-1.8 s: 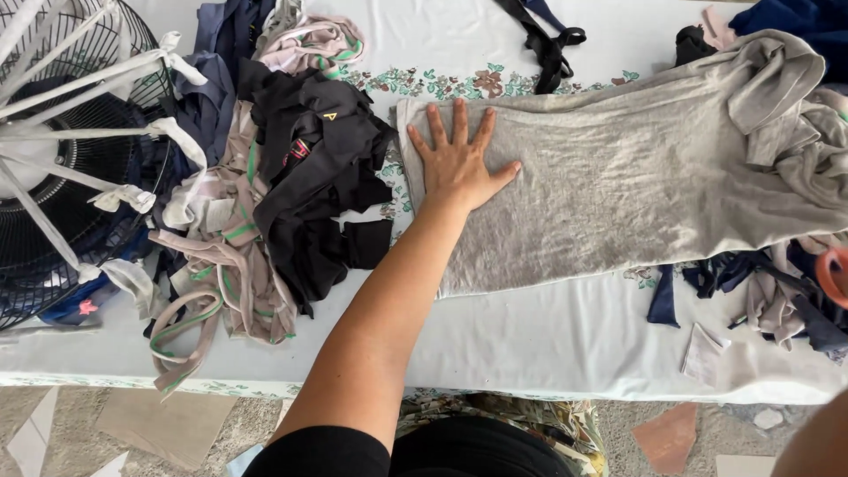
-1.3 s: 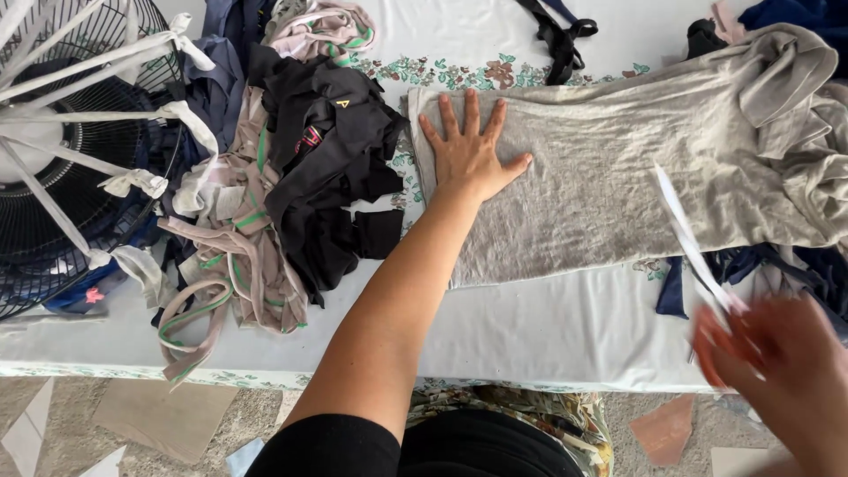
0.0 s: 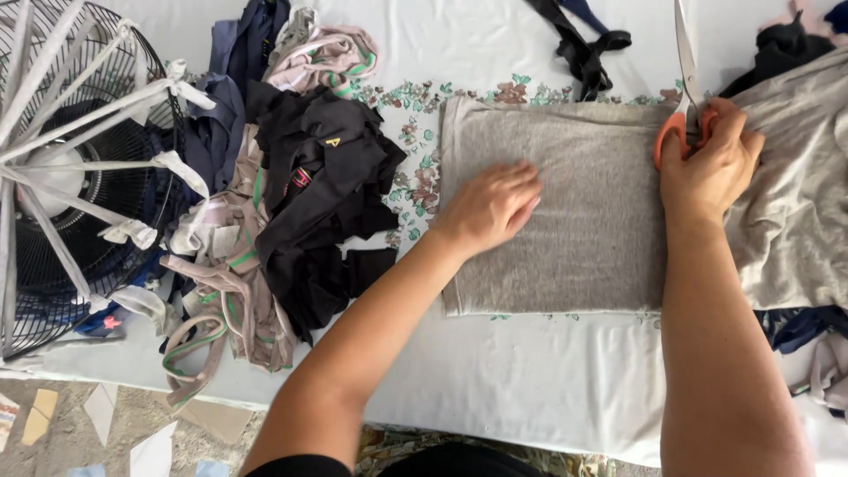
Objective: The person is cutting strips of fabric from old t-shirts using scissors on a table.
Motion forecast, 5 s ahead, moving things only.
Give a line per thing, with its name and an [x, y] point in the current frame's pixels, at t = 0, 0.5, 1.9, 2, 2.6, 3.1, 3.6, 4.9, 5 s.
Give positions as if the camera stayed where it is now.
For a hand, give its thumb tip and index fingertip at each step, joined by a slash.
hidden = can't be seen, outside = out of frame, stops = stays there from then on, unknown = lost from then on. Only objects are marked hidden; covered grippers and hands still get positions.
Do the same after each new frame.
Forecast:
orange-handled scissors: [689, 102] [633, 181] [613, 218] [615, 214] [604, 221] [598, 218] [622, 211] [680, 168] [678, 162]
gray t-shirt: [656, 205] [696, 224] [728, 229] [728, 226] [722, 233] [709, 228] [728, 238] [698, 191] [696, 188]
left hand: [535, 196]/[538, 180] [541, 299]/[554, 248] [544, 282]/[533, 188] [544, 277]/[532, 190] [535, 272]/[534, 198] [537, 277]/[542, 199] [520, 337]/[527, 244] [564, 219]/[545, 160] [568, 214]/[548, 155]
right hand: [684, 143]/[711, 113] [637, 194]/[658, 181] [602, 244]/[634, 224] [604, 242]/[635, 223] [593, 240]/[624, 226] [591, 246]/[619, 229] [608, 237]/[647, 238] [662, 211]/[698, 196] [669, 203]/[703, 191]

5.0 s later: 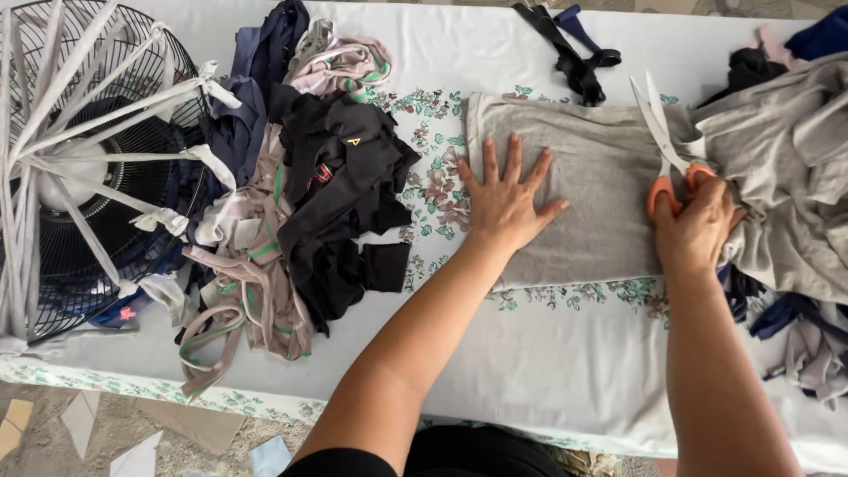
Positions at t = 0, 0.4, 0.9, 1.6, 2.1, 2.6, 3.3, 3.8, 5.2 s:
orange-handled scissors: [670, 156] [724, 161] [568, 336] [549, 322] [546, 326] [545, 321] [537, 271] [532, 250] [526, 198]
left hand: [569, 203]/[550, 148] [569, 203]/[548, 162] [514, 279]/[513, 270] [516, 282]/[516, 268] [513, 280]/[513, 269] [513, 281]/[514, 270] [514, 282]/[515, 270] [518, 286]/[510, 272] [510, 277]/[505, 265]
right hand: [663, 196]/[694, 183] [690, 191]/[710, 197] [576, 352]/[568, 386] [556, 331]/[558, 377] [546, 336]/[545, 374] [545, 329]/[548, 372] [539, 289]/[536, 323] [534, 260]/[533, 306] [526, 207]/[532, 252]

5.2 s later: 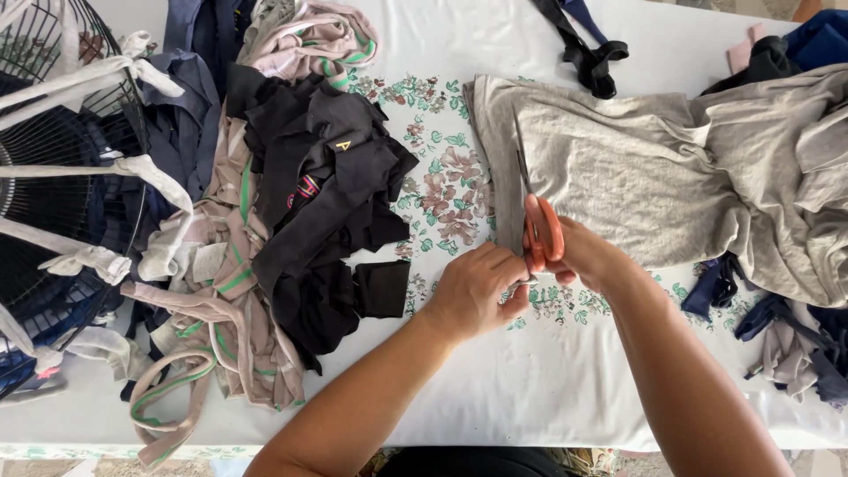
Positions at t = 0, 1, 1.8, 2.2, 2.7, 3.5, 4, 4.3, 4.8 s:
orange-handled scissors: [527, 192] [514, 154] [514, 125] [512, 112] [651, 171] [621, 215] [605, 251] [601, 255] [689, 202]
gray t-shirt: [682, 176] [669, 175] [665, 174] [665, 174] [665, 178] [665, 178] [664, 187] [661, 186] [672, 184]
gray fabric strip: [504, 179] [498, 180] [500, 177] [503, 189] [501, 181] [382, 254] [396, 227] stops
left hand: [522, 287]/[520, 277] [520, 290]/[517, 282] [521, 294]/[517, 286] [521, 294]/[516, 289] [519, 266]/[515, 268] [488, 207]/[443, 145] [590, 170]/[583, 116] [595, 161]/[577, 101] [598, 198]/[606, 131]
right hand: [531, 205]/[530, 251] [517, 157]/[519, 217] [516, 123]/[519, 185] [510, 112]/[519, 170] [621, 193]/[607, 200] [603, 251]/[580, 243] [589, 297]/[571, 280] [590, 302]/[571, 285] [641, 220]/[666, 222]

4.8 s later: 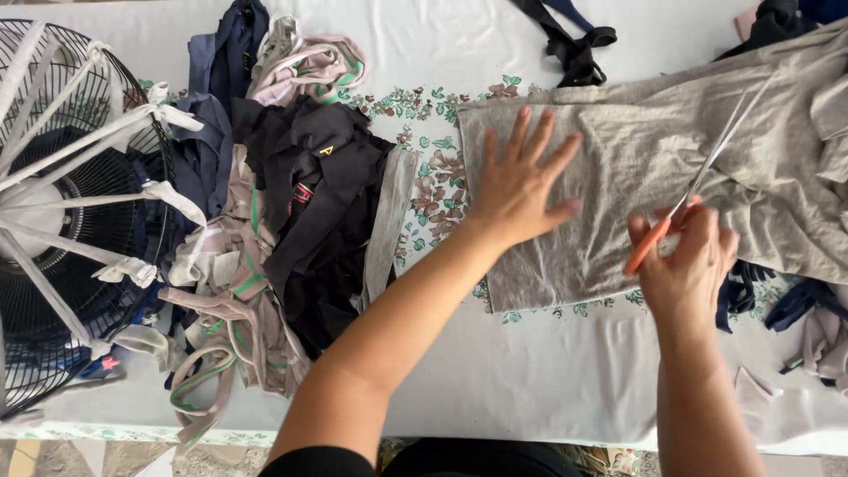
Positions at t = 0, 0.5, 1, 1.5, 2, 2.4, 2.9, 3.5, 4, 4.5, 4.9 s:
orange-handled scissors: [685, 199] [684, 157] [623, 262] [583, 378] [562, 335] [557, 331] [554, 310] [538, 263] [526, 228] [519, 201] [513, 190]
gray t-shirt: [676, 179] [684, 176] [694, 167] [677, 162] [663, 167] [662, 161] [666, 166] [660, 163] [659, 161] [656, 156] [651, 157]
left hand: [579, 201]/[580, 131] [616, 207]/[596, 120] [532, 319]/[533, 298] [512, 308]/[511, 290] [509, 305]/[503, 300] stops
right hand: [627, 222]/[666, 223] [650, 197]/[707, 173] [609, 279]/[603, 302] [589, 396]/[584, 435] [565, 348]/[568, 394] [554, 340]/[564, 392] [546, 322]/[561, 369] [530, 273]/[549, 324] [520, 237]/[535, 289] [515, 213]/[531, 260] [506, 193]/[529, 247]

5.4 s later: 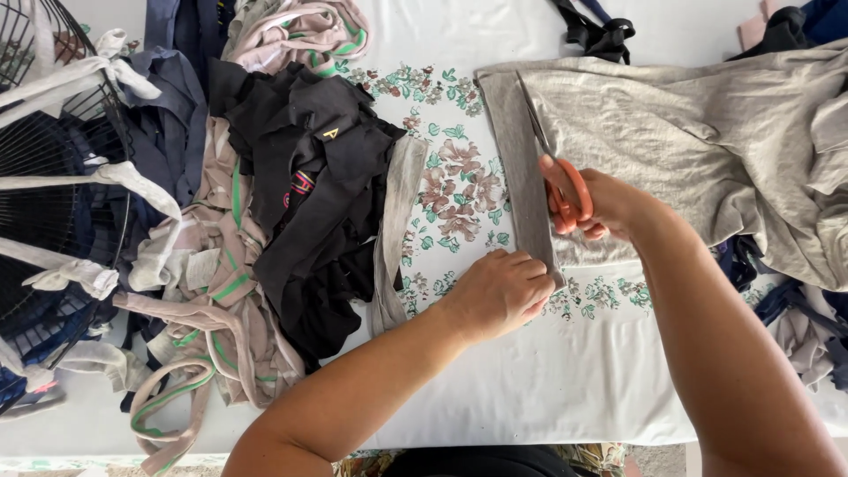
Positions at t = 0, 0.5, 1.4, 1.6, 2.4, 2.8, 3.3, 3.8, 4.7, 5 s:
orange-handled scissors: [547, 150] [536, 116] [527, 80] [528, 85] [699, 230] [685, 230] [684, 232] [654, 243] [600, 340] [582, 389]
gray t-shirt: [689, 156] [686, 152] [689, 149] [690, 149] [723, 155] [723, 155] [738, 162] [734, 168] [737, 185] [701, 176]
gray fabric strip: [523, 183] [523, 177] [524, 180] [524, 184] [497, 260] [418, 241] [421, 224] stops
left hand: [542, 302]/[537, 296] [543, 304]/[539, 294] [545, 307]/[540, 297] [546, 306]/[543, 295] [562, 263]/[551, 206] [476, 236]/[425, 162] [598, 135]/[583, 68] [608, 166]/[591, 83] [536, 308]/[532, 289] [527, 291]/[526, 285]
right hand: [544, 154]/[560, 214] [536, 119]/[554, 185] [532, 80]/[547, 154] [533, 90]/[541, 152] [662, 255]/[640, 246] [660, 248]/[633, 241] [661, 254]/[633, 238] [633, 287]/[608, 256] [606, 361]/[594, 386] [590, 399]/[594, 451]

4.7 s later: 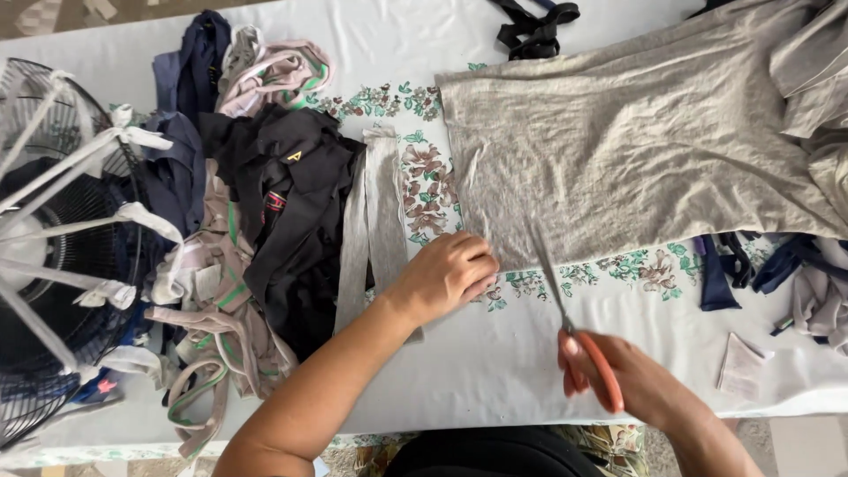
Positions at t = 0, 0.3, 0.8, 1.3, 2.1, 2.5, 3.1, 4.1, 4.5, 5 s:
orange-handled scissors: [566, 322] [552, 373] [532, 319] [534, 330] [518, 279] [519, 265] [511, 229] [492, 168] [479, 132] [473, 110]
gray t-shirt: [662, 148] [624, 145] [614, 151] [613, 150] [612, 147] [610, 144] [613, 141] [614, 140] [617, 137] [621, 136]
left hand: [493, 296]/[488, 277] [484, 280]/[480, 274] [487, 288]/[485, 278] [483, 286]/[474, 284] [486, 291]/[479, 284] [487, 291]/[479, 284] [487, 292]/[481, 286] [485, 298]/[480, 290] [488, 304]/[481, 294] [488, 304]/[480, 293]
right hand: [568, 342]/[567, 370] [555, 381]/[569, 435] [540, 325]/[538, 380] [529, 337]/[550, 390] [515, 284]/[526, 339] [511, 266]/[527, 318] [502, 232]/[520, 285] [484, 171]/[510, 232] [476, 140]/[501, 206] [474, 112]/[500, 180]

